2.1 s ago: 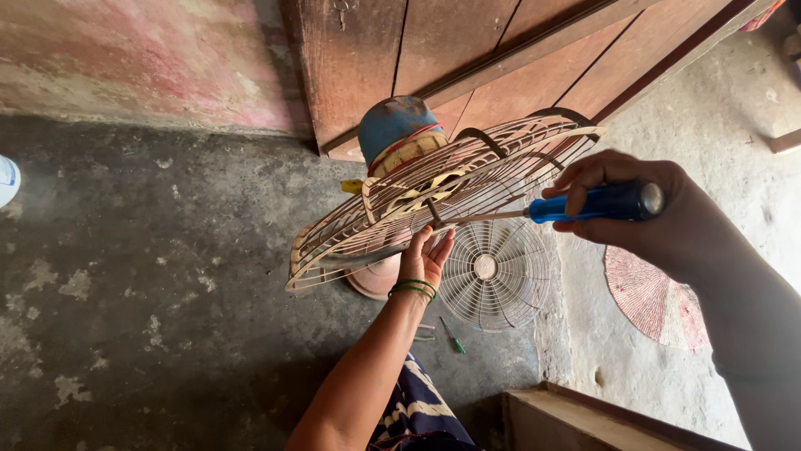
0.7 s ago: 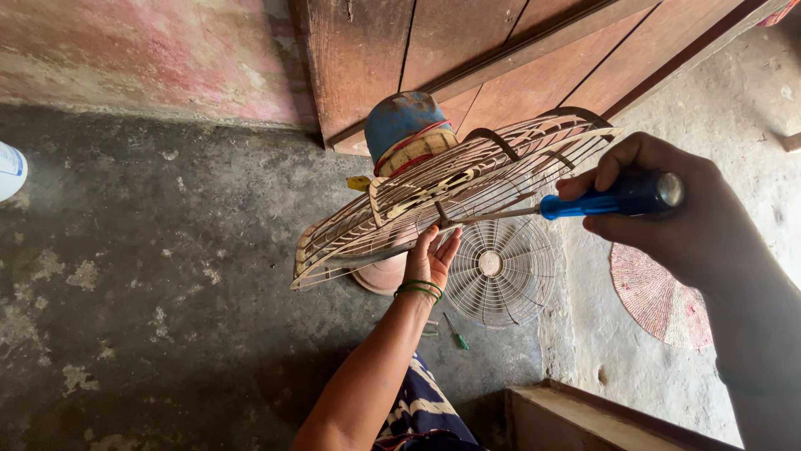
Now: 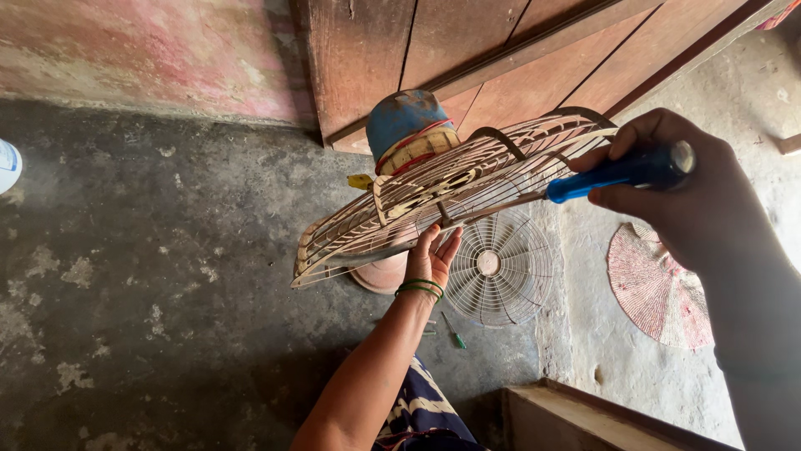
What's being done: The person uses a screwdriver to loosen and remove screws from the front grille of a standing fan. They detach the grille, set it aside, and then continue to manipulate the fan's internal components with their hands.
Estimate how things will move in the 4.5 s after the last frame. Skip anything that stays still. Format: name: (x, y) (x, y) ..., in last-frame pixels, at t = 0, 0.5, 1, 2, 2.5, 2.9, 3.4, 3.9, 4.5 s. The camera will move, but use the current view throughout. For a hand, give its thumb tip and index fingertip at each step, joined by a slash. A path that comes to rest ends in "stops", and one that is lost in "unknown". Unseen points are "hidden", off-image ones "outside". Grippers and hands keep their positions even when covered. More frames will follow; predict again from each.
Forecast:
blue-handled screwdriver: (569, 189) (568, 183) (565, 185) (560, 177) (549, 188) (549, 188) (537, 181) (558, 198) (565, 201)
right hand: (597, 196)/(618, 162) (593, 191)/(617, 154) (593, 192)/(607, 157) (585, 163)/(605, 132) (606, 134)/(610, 150) (560, 173)/(590, 158) (540, 170)/(549, 155) (583, 216)/(582, 192) (611, 227)/(605, 198)

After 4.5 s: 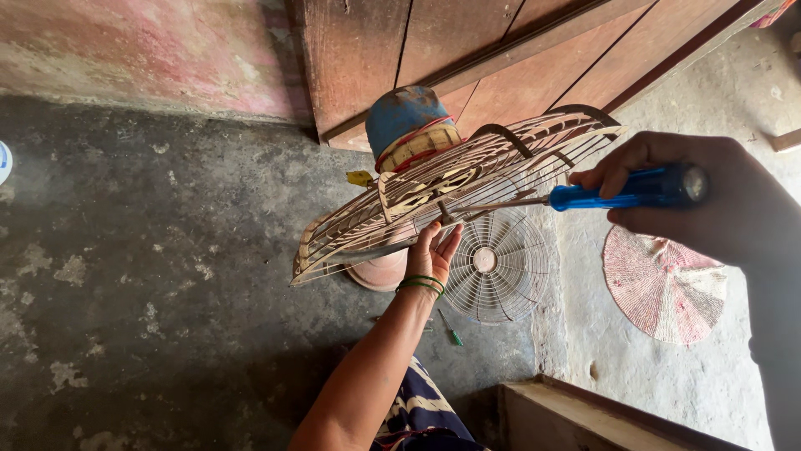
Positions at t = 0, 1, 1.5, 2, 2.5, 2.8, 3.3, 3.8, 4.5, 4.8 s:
blue-handled screwdriver: (569, 198) (558, 194) (558, 185) (556, 190) (512, 218) (570, 209) (583, 226) (577, 220) (574, 211) (573, 210)
right hand: (616, 224)/(610, 195) (595, 216)/(580, 189) (572, 196)/(580, 138) (565, 200)/(604, 198) (546, 228)/(525, 207) (596, 235)/(591, 189) (627, 252)/(598, 221) (619, 242)/(589, 215) (611, 236)/(583, 211) (612, 237)/(576, 211)

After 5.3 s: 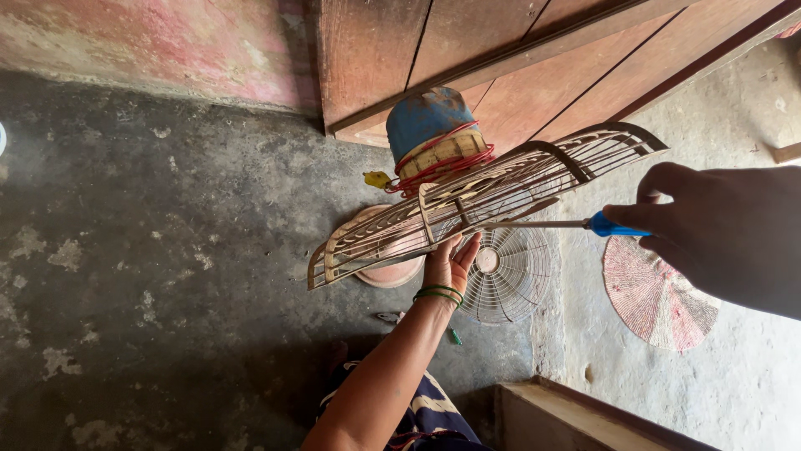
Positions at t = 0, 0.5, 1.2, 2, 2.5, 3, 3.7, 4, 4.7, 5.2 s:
blue-handled screwdriver: (599, 224) (598, 223) (595, 219) (595, 208) (583, 221) (608, 223) (588, 221) (592, 215) (584, 220) (597, 224)
right hand: (643, 254)/(603, 224) (643, 253)/(601, 225) (644, 243)/(595, 218) (617, 226)/(633, 219) (661, 235)/(589, 205) (644, 236)/(640, 220) (646, 238)/(609, 210) (614, 237)/(623, 213) (648, 235)/(629, 207) (640, 246)/(648, 240)

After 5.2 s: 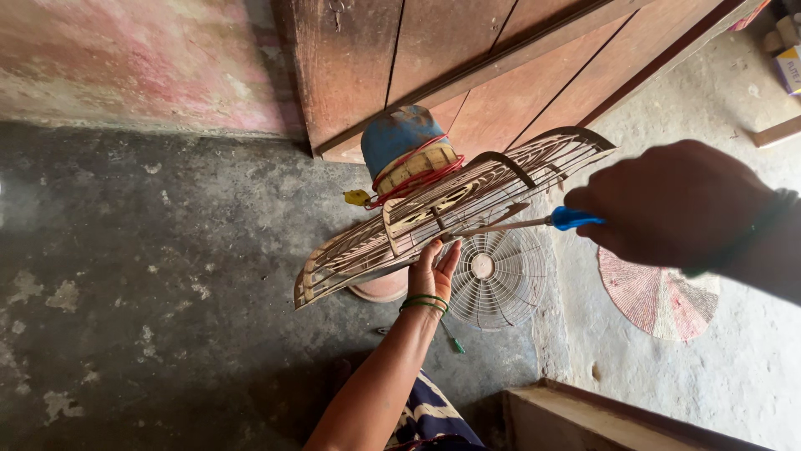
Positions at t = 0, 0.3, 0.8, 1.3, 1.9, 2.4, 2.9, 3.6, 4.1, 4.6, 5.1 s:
blue-handled screwdriver: (561, 219) (539, 237) (597, 250) (613, 287) (561, 301) (553, 323) (545, 323) (421, 249) (321, 321) (303, 326) (306, 308)
left hand: (436, 242)/(440, 235) (436, 242)/(437, 232) (435, 241)/(436, 232) (443, 277)/(439, 270) (416, 253)/(406, 235) (438, 226)/(433, 229) (428, 232)/(429, 236) (404, 267)/(411, 259) (397, 271)/(403, 258) (405, 264)/(398, 273) (405, 257)/(396, 264)
right hand: (601, 236)/(610, 230) (591, 250)/(562, 222) (629, 277)/(629, 251) (654, 332)/(658, 313) (579, 334)/(584, 308) (573, 355)/(572, 332) (579, 353)/(561, 337) (448, 312)/(459, 292) (466, 226)/(464, 224) stops

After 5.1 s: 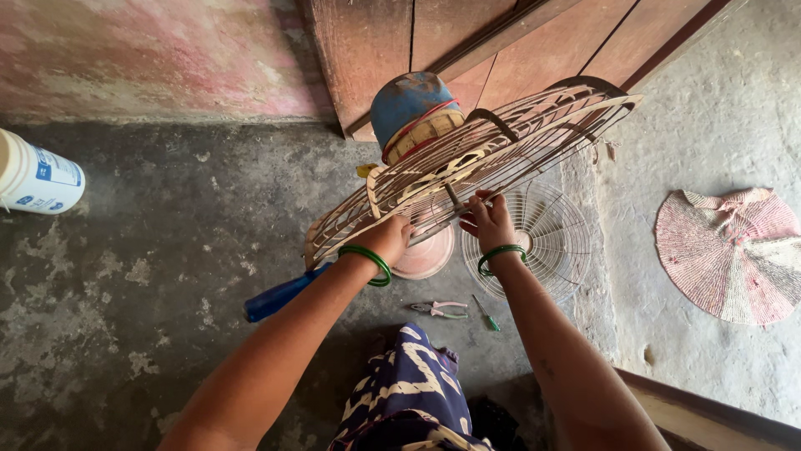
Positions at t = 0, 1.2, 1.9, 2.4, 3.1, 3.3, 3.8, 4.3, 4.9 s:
blue-handled screwdriver: (315, 277) (334, 256) (335, 253) (330, 258) (412, 237) (346, 315) (376, 320) (415, 294) (482, 277)
left hand: (412, 228)/(405, 236) (414, 214)/(408, 222) (415, 218)/(410, 229) (416, 222)/(406, 231) (406, 234)/(403, 256) (398, 229)/(398, 252) (411, 236)/(419, 252) (422, 242)/(429, 248) (438, 221)/(439, 217)
right hand: (476, 199)/(476, 195) (474, 199)/(473, 198) (471, 201)/(471, 200) (466, 207)/(472, 202) (466, 204)/(469, 202) (466, 204)/(468, 201) (464, 205)/(463, 201) (464, 232)/(460, 225) (482, 297)/(472, 303)

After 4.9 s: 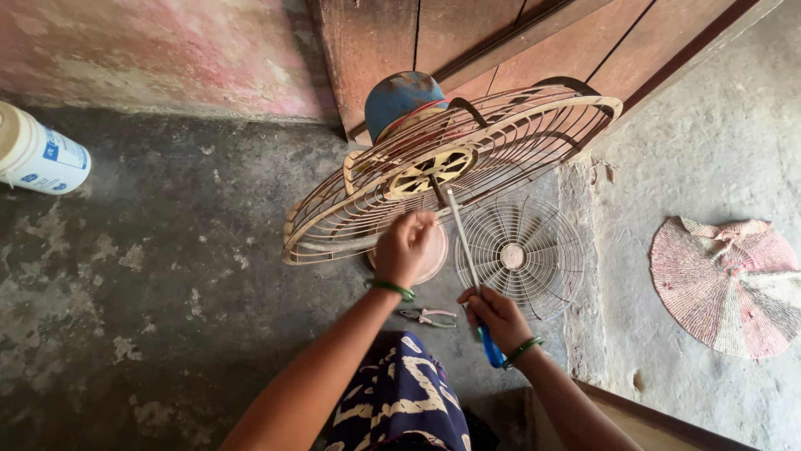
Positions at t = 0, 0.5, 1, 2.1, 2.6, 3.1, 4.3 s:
blue-handled screwdriver: (474, 281) (498, 289) (499, 316) (480, 344) (469, 323) (452, 377) (452, 377)
small green-handled screwdriver: (478, 328) (478, 328) (478, 328) (478, 328) (478, 328) (486, 331) (516, 315)
standing fan with blue motor and wire cage: (433, 169) (443, 176) (443, 174) (425, 229) stops
left hand: (433, 221)/(435, 218) (450, 214)/(458, 210) (443, 207)/(453, 199) (438, 311)/(438, 310) (436, 313)/(437, 308) (431, 301)/(432, 298) (456, 271)/(426, 230)
right hand: (473, 299)/(463, 304) (489, 305)/(477, 304) (491, 331)/(479, 328) (478, 361)/(478, 353) (472, 338)/(472, 330) (490, 336)/(495, 331) (510, 353)/(510, 326)

